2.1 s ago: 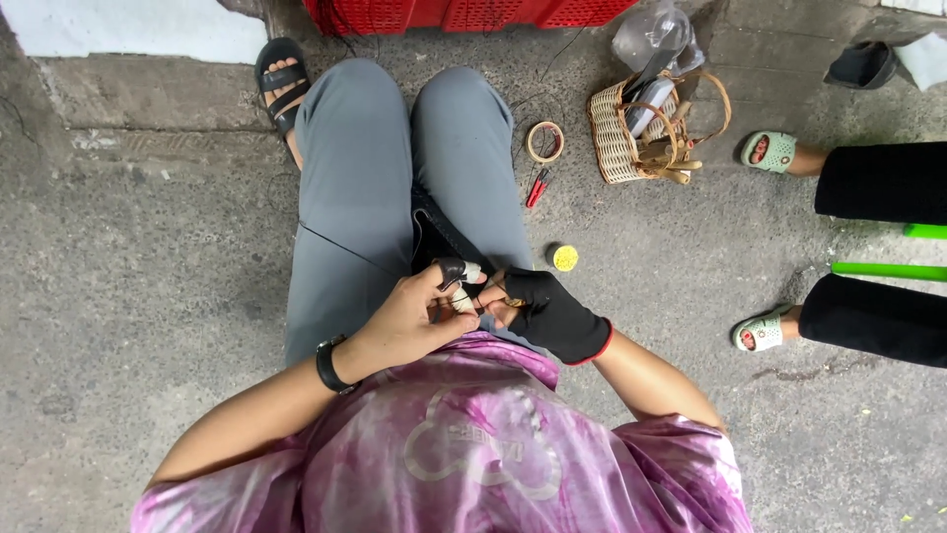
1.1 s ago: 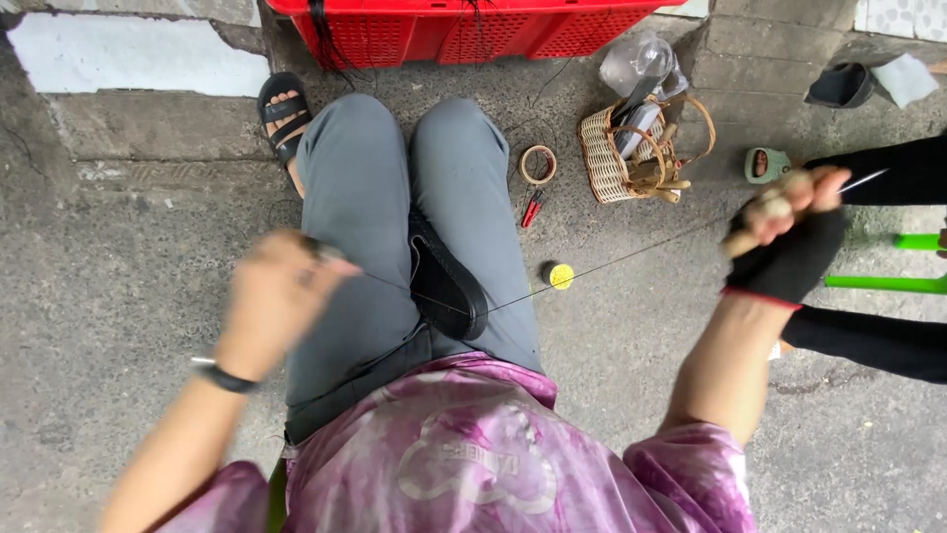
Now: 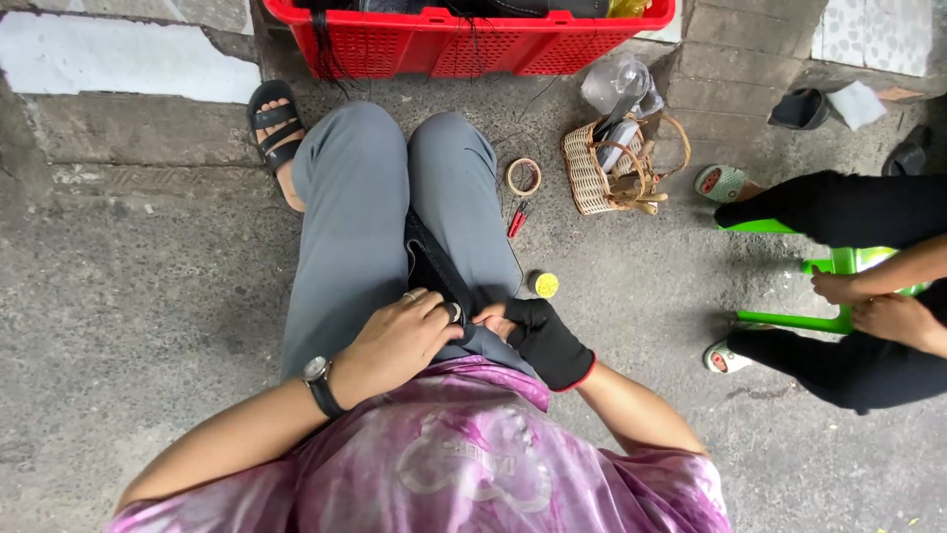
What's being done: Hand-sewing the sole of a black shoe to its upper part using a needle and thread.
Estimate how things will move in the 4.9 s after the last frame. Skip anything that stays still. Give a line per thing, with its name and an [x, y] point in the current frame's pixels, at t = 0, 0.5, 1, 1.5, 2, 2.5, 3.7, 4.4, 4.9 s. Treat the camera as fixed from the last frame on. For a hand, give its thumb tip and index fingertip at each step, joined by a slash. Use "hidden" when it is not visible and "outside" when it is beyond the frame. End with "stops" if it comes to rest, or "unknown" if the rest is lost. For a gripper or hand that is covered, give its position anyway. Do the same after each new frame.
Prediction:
wooden-handled sewing awl: [496, 323] [499, 328] [497, 322] [502, 319] [501, 318] [501, 316] [499, 317] [501, 321] [524, 345]
left hand: [460, 332]/[437, 333] [460, 344]/[434, 318] [467, 341]/[451, 315] [459, 326]/[451, 313] [458, 323]/[449, 314] [458, 323]/[448, 315] [455, 317]/[450, 306] [464, 318]/[448, 309] [486, 348]/[453, 325]
right hand: [480, 324]/[470, 320] [484, 320]/[478, 321] [497, 305]/[486, 310] [502, 299]/[491, 304] [502, 299]/[491, 304] [501, 299]/[491, 302] [500, 295]/[490, 301] [502, 299]/[493, 304] [522, 332]/[516, 336]

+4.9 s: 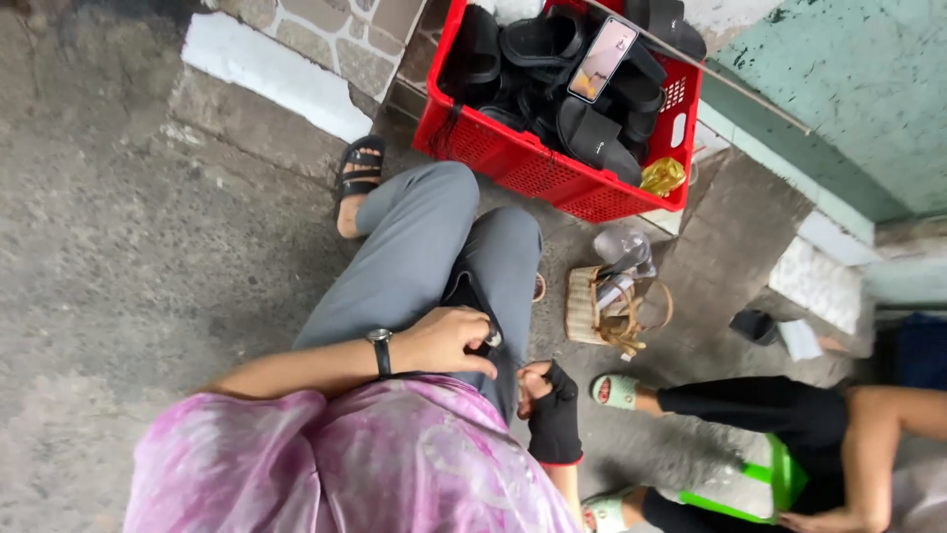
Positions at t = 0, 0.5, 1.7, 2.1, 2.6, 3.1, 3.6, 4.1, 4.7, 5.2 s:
wooden-handled sewing awl: [527, 388] [562, 373] [489, 343] [494, 341] [514, 361] [510, 378] [500, 369] [492, 372] [508, 385] [504, 388]
black thread: hidden hidden hidden [410, 299] [384, 312] [387, 294] [377, 292] [371, 304] [374, 312] [374, 311]
left hand: [497, 376]/[474, 348] [496, 335]/[475, 330] [468, 297]/[464, 294] [353, 195]/[363, 205] [298, 232]/[287, 232] [462, 369]/[449, 352] [461, 372]/[448, 346] [465, 380]/[465, 345] [477, 389]/[475, 357] [469, 388]/[473, 352]
right hand: [530, 374]/[521, 379] [576, 355]/[570, 357] [468, 336]/[479, 312] [483, 340]/[491, 316] [501, 367]/[500, 341] [505, 382]/[495, 361] [509, 377]/[481, 354] [491, 380]/[472, 346] [494, 396]/[494, 369] [499, 397]/[487, 370]

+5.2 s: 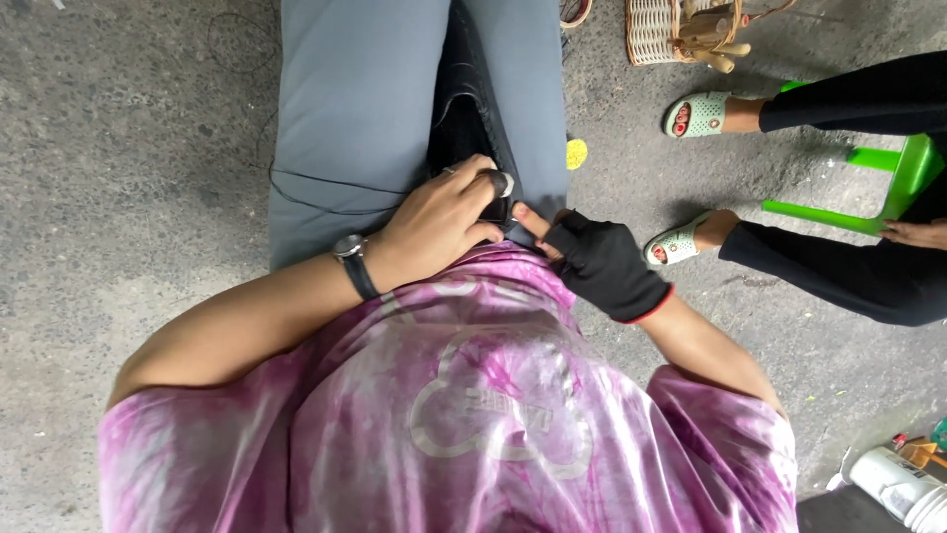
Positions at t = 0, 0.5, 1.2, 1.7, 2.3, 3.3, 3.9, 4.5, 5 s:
black leather shoe: [469, 124] [467, 120] [480, 136] [478, 145] [471, 144] [471, 152] [467, 111] [448, 70] [467, 79]
wooden-handled sewing awl: [547, 231] [532, 218] [541, 228] [536, 249] [675, 232] [523, 211] [512, 140] [499, 105] [529, 123]
black thread: [340, 182] [332, 198] [338, 200] [327, 197] [509, 228] [460, 196] [407, 148] [361, 105] [373, 114]
left hand: [501, 241]/[495, 194] [501, 233]/[481, 194] [504, 244]/[488, 216] [475, 256]/[464, 227] [428, 206]/[400, 204] [455, 104]/[464, 139] [483, 222]/[474, 151] [489, 217]/[475, 137] [507, 225]/[487, 143]
right hand: [542, 242]/[520, 214] [529, 232]/[507, 199] [539, 250]/[523, 216] [518, 262]/[509, 253] [765, 259]/[772, 229] [526, 201]/[488, 185] [468, 153]/[490, 77] [470, 110]/[493, 37] [486, 124]/[517, 42]

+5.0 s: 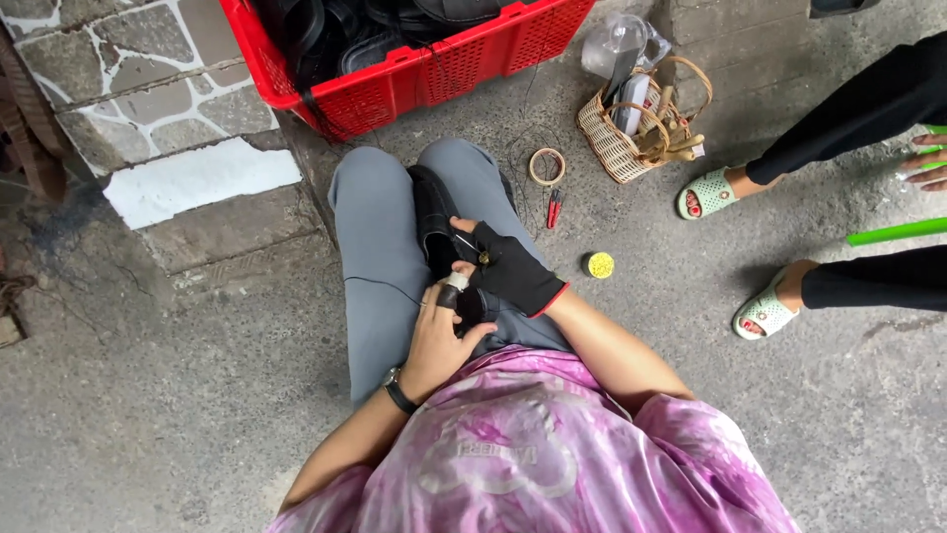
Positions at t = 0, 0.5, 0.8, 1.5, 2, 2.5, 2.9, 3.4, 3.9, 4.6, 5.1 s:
wooden-handled sewing awl: [479, 255] [480, 259] [500, 296] [525, 288] [499, 296] [507, 292] [499, 296] [512, 320] [501, 318] [492, 329] [645, 252]
black thread: [385, 284] [383, 296] [378, 283] [356, 294] [339, 303] [371, 304] [373, 306] [370, 332] [377, 336] hidden hidden
left hand: [500, 327]/[462, 277] [500, 326]/[464, 272] [487, 323]/[460, 269] [375, 300]/[363, 322] [416, 316]/[399, 295] [485, 316]/[452, 292] [492, 316]/[461, 284] [482, 350]/[468, 347] [479, 335]/[463, 310] [470, 360]/[462, 347] [425, 325]/[405, 331]
right hand: [450, 265]/[453, 215] [452, 265]/[449, 220] [469, 301]/[470, 260] [509, 321]/[503, 310] [515, 303]/[472, 298] [520, 301]/[479, 291] [503, 309]/[472, 289] [500, 330]/[499, 314] [501, 334]/[487, 318] [506, 353]/[494, 346] [646, 218]/[651, 221]

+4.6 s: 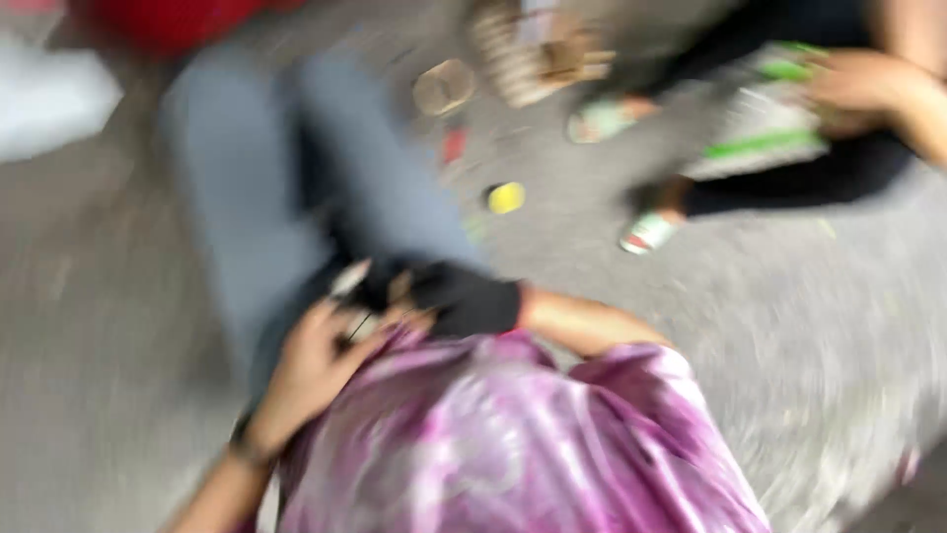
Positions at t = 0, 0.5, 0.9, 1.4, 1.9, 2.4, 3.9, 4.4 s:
wooden-handled sewing awl: [407, 303] [567, 195] [441, 244] [414, 293] [410, 279] [420, 307] [429, 276] [429, 276]
left hand: [385, 340]/[372, 325] [321, 305]/[297, 317] [354, 312]/[312, 298] [329, 299]/[346, 293] [379, 312]/[320, 310] [390, 304]/[372, 305] [398, 311]/[365, 290] [413, 306]/[379, 277]
right hand: [428, 330]/[412, 323] [567, 156]/[572, 159] [445, 255]/[424, 221] [407, 289]/[386, 279] [406, 288]/[387, 289] [413, 320]/[398, 293] [437, 281]/[399, 281] [445, 282]/[397, 280]

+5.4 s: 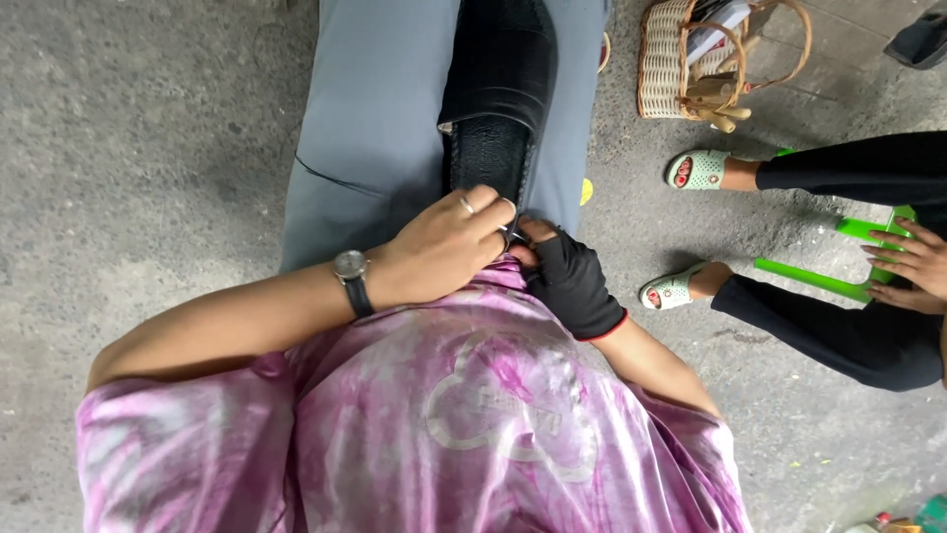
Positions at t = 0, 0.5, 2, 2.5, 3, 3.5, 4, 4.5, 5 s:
wooden-handled sewing awl: [533, 244] [525, 242] [746, 244] [549, 258] [532, 253] [569, 266] [542, 237] [546, 236] [535, 238]
black thread: [345, 182] [341, 215] [480, 229] [352, 167] [321, 208] [341, 216] [360, 139] [368, 156] [362, 160]
left hand: [506, 255]/[484, 249] [496, 241]/[488, 204] [392, 153]/[375, 140] [489, 253]/[470, 255] [495, 253]/[463, 218] [507, 250]/[487, 241] [414, 207]/[416, 188] [507, 253]/[489, 209] [510, 257]/[493, 220]
right hand: [516, 247]/[522, 216] [511, 248]/[515, 220] [755, 247]/[793, 231] [531, 246]/[523, 226] [511, 230]/[501, 208] [536, 259]/[547, 237] [556, 240]/[516, 224] [554, 253]/[527, 231] [525, 248]/[522, 214]

